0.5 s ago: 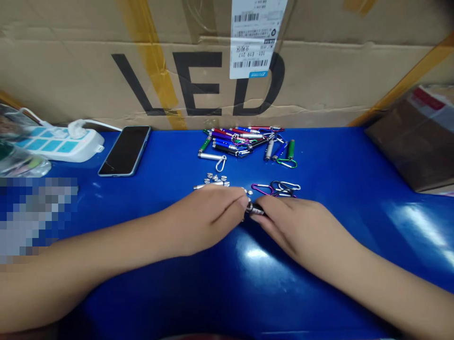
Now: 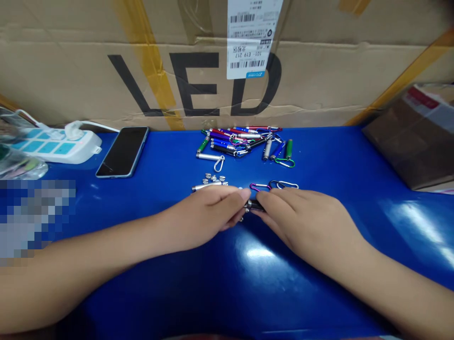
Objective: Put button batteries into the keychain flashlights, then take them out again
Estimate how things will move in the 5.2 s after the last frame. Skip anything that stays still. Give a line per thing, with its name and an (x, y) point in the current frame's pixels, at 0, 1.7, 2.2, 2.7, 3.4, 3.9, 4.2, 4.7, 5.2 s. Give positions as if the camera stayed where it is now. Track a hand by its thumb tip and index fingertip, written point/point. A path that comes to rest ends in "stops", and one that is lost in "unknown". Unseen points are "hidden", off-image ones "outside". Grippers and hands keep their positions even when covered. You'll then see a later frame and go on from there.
black flashlight body: (255, 205) (260, 213) (260, 211) (262, 210) (263, 215) (219, 236) (213, 231) (224, 228) (224, 228)
left hand: (254, 189)/(235, 222) (235, 200)/(220, 211) unknown
right hand: (258, 205)/(265, 210) (266, 218)/(268, 214) (270, 219)/(271, 215) (268, 216)/(274, 216) (260, 220)/(247, 212) (229, 238)/(221, 230) (222, 230)/(215, 226) (265, 192)/(257, 178) (274, 173)/(266, 163)

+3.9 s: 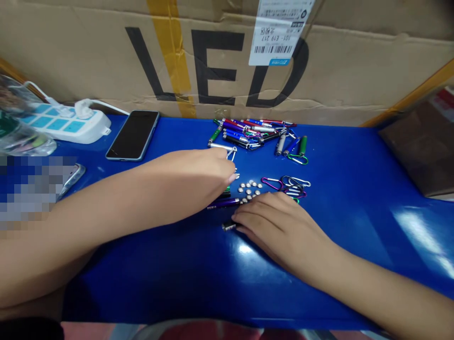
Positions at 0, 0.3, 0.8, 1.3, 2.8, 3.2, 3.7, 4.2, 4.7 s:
right hand: (243, 227)/(233, 219) (235, 219)/(226, 215) (284, 185)/(275, 170) (292, 167)/(283, 157) (272, 189)/(269, 192) (274, 204)/(274, 204) (271, 201)/(272, 203) (271, 204)/(275, 208) (268, 203)/(267, 200)

